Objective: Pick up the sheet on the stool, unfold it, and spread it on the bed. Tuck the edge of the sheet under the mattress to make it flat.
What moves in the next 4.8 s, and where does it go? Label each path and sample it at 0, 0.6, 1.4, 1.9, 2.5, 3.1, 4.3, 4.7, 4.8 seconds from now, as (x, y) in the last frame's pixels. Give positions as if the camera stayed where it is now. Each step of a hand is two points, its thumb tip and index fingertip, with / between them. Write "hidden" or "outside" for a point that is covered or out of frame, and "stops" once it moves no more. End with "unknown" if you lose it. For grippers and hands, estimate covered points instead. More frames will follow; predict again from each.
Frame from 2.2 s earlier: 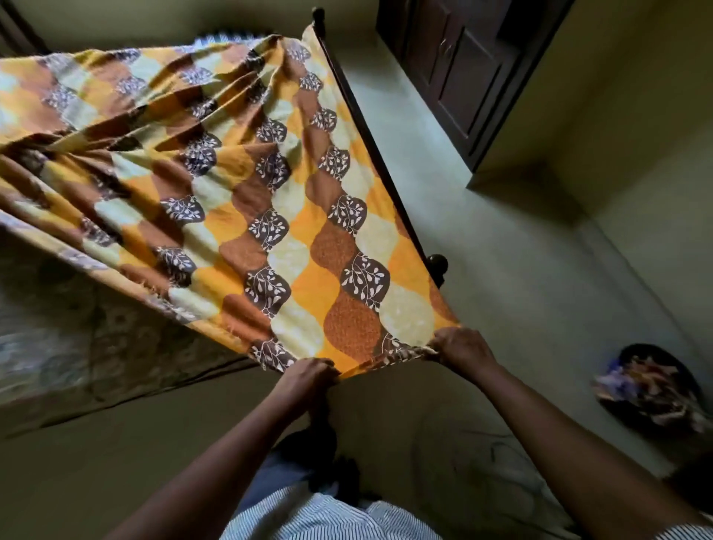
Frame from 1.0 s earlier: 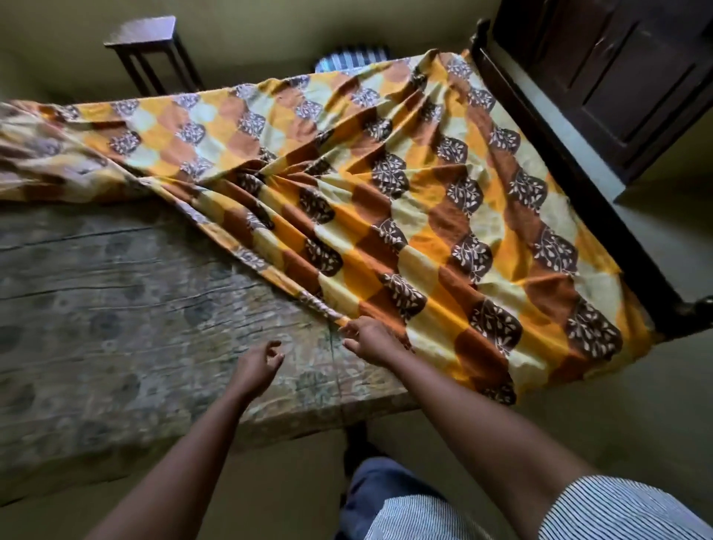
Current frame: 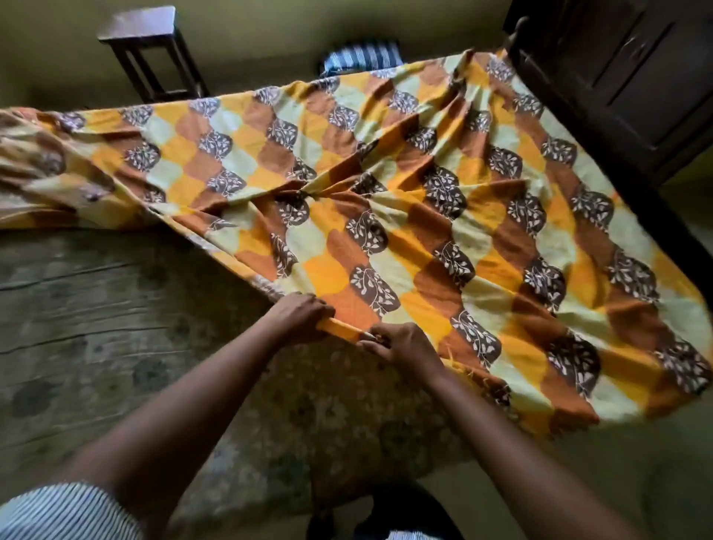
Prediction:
orange and brown patterned bed sheet: (396, 212) (327, 296) (354, 361) (215, 344) (109, 208) (96, 194) outside outside outside
left hand: (327, 325)/(332, 311) (205, 444)/(214, 450) outside outside outside (14, 319)/(14, 309) outside outside outside
right hand: (359, 343)/(368, 341) (359, 509)/(359, 492) outside (95, 504)/(102, 485) (13, 251)/(30, 250) (8, 227)/(0, 214) outside outside (11, 288)/(27, 279)

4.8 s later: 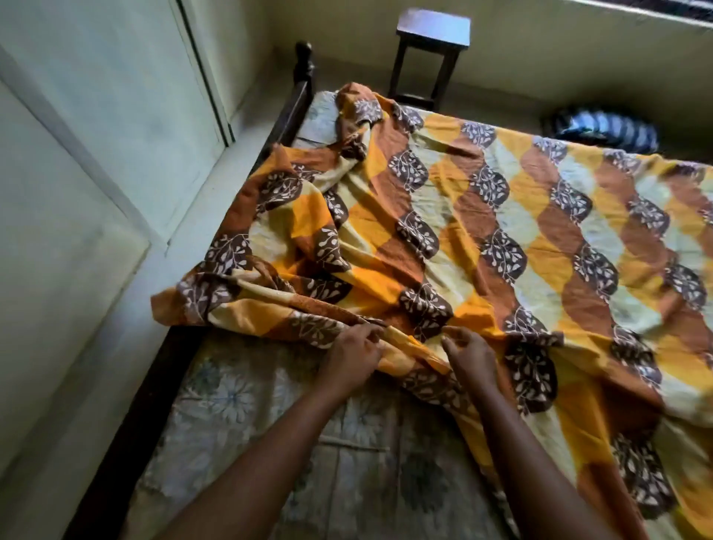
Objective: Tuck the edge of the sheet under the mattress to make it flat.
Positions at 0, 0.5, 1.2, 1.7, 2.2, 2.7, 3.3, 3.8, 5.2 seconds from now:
orange and brown patterned bed sheet: (501, 262) (584, 290) outside outside outside outside outside (414, 413) (307, 503)
left hand: (382, 339)/(380, 323) (458, 371)/(463, 361) outside outside outside outside outside outside/(238, 535) outside
right hand: (442, 338)/(446, 327) (460, 389)/(464, 380) outside outside outside outside outside (282, 451)/(287, 449) outside

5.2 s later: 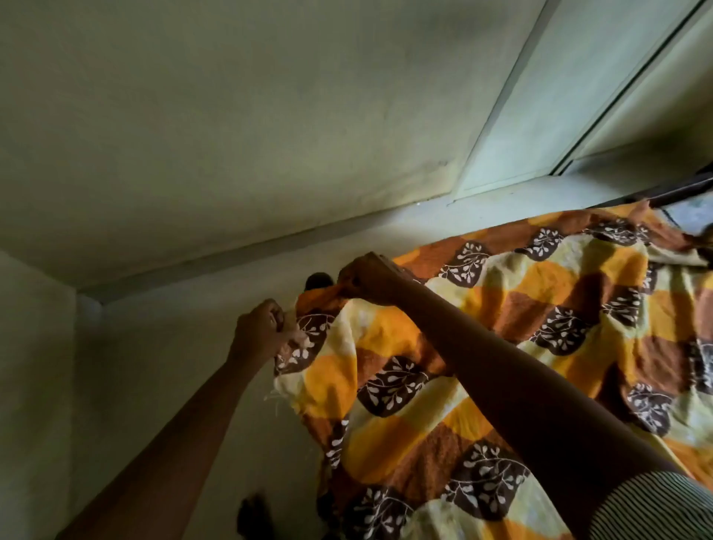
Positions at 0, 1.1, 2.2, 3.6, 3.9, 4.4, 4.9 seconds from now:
orange and brown patterned bed sheet: (535, 367) (423, 381) (613, 324) outside outside outside outside
left hand: (295, 324)/(282, 330) (220, 269)/(228, 267) (406, 225)/(450, 231) (620, 207)/(627, 223) (611, 233)/(610, 236) (689, 183)/(691, 196) outside
right hand: (339, 286)/(341, 282) (316, 296)/(313, 284) (411, 261)/(405, 255) (620, 205)/(632, 221) (595, 223)/(599, 234) (694, 190)/(702, 197) outside

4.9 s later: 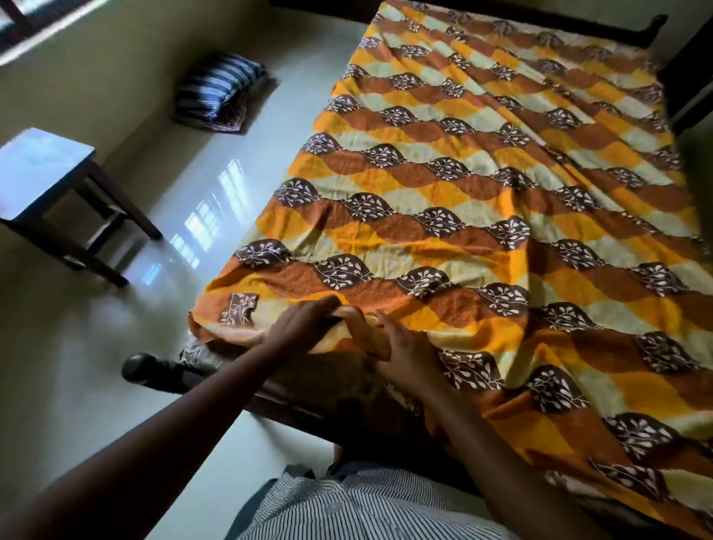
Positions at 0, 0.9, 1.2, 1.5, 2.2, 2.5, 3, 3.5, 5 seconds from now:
orange and brown patterned bed sheet: (490, 212) (370, 212) (350, 206) (292, 195) (270, 204) (247, 196) (245, 203) (235, 172) (276, 134)
left hand: (334, 318)/(334, 309) (158, 305)/(155, 308) (133, 330)/(152, 316) (163, 293)/(172, 295) (182, 293)/(185, 307) (147, 295)/(151, 305) (137, 332)/(144, 333) (133, 286)/(142, 288) (221, 204)/(218, 211)
right hand: (362, 352)/(366, 316) (202, 328)/(203, 317) (184, 333)/(182, 318) (182, 277)/(181, 277) (183, 259)/(193, 254) (171, 250)/(170, 234) (183, 252)/(189, 248) (176, 242)/(181, 246) (222, 188)/(224, 188)

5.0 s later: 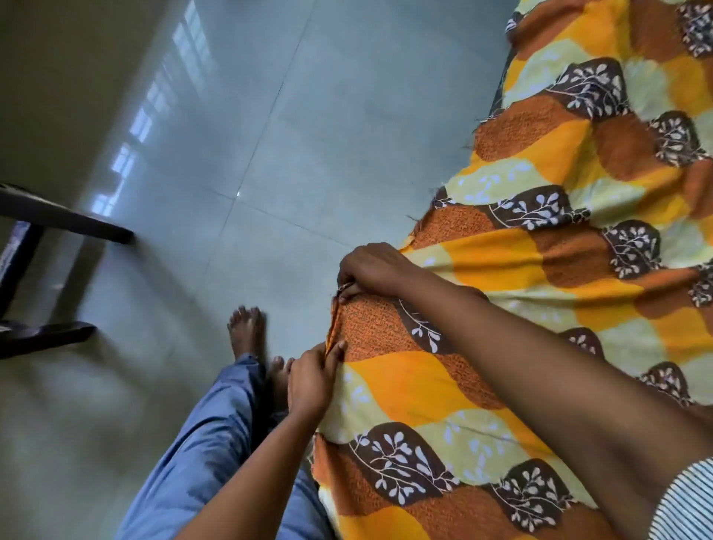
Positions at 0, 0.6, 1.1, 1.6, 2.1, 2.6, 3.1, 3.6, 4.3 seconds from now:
orange and brown patterned bed sheet: (568, 278) (690, 81) (627, 73) (621, 24) outside outside outside outside outside
left hand: (347, 341)/(344, 359) (398, 186)/(400, 188) (477, 115)/(458, 144) (454, 84)/(456, 103) (441, 73)/(430, 80) outside outside outside outside
right hand: (343, 296)/(336, 279) (495, 145)/(486, 152) (485, 106)/(500, 111) (443, 50)/(441, 48) (487, 5)/outside outside outside outside outside

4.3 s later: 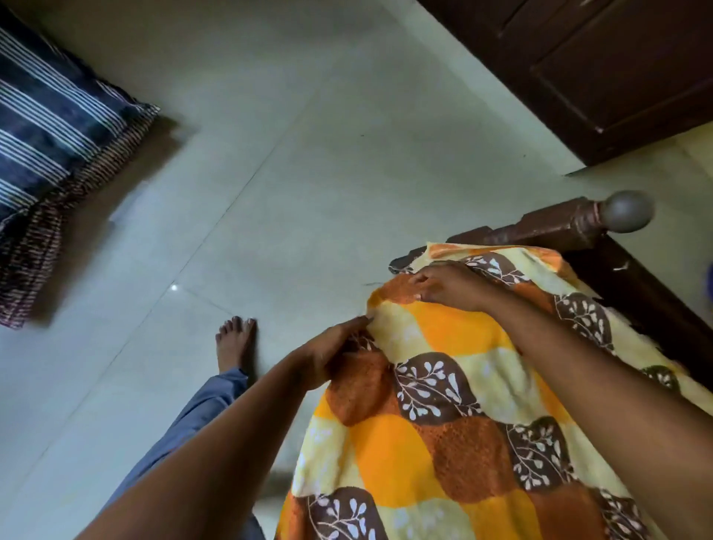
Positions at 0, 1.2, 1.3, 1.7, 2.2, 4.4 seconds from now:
orange and brown patterned bed sheet: (479, 412) (582, 330) (596, 341) (563, 388) (505, 374) (468, 378)
left hand: (376, 319)/(382, 338) (386, 226)/(397, 219) (416, 227)/(425, 221) (470, 231)/(475, 211) (469, 231)/(467, 244) (460, 230)/(452, 247)
right hand: (417, 294)/(411, 283) (439, 186)/(430, 182) (474, 197)/(463, 191) (501, 240)/(507, 222) (478, 245)/(481, 238) (458, 243)/(466, 241)

